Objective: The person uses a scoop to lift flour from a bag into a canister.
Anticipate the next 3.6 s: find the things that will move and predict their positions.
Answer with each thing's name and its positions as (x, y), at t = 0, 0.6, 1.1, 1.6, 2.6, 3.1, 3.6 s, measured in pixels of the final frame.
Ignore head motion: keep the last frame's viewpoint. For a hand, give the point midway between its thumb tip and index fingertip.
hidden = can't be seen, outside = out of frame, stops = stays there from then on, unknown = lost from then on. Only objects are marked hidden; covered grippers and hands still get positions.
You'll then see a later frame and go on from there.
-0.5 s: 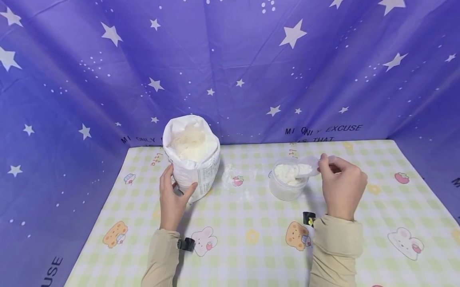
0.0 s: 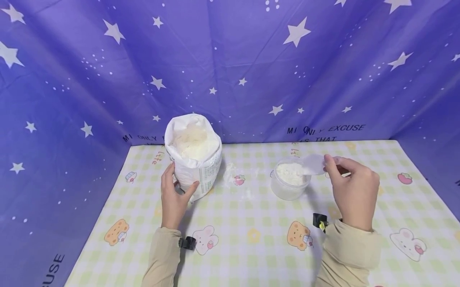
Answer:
translucent plastic scoop: (313, 165) (307, 165) (307, 165) (297, 165) (252, 180) (245, 189) (243, 194)
left hand: (191, 172) (190, 172) (191, 173) (189, 175) (213, 198) (226, 201) (237, 204)
right hand: (334, 159) (328, 162) (331, 164) (327, 163) (276, 177) (267, 192) (268, 206)

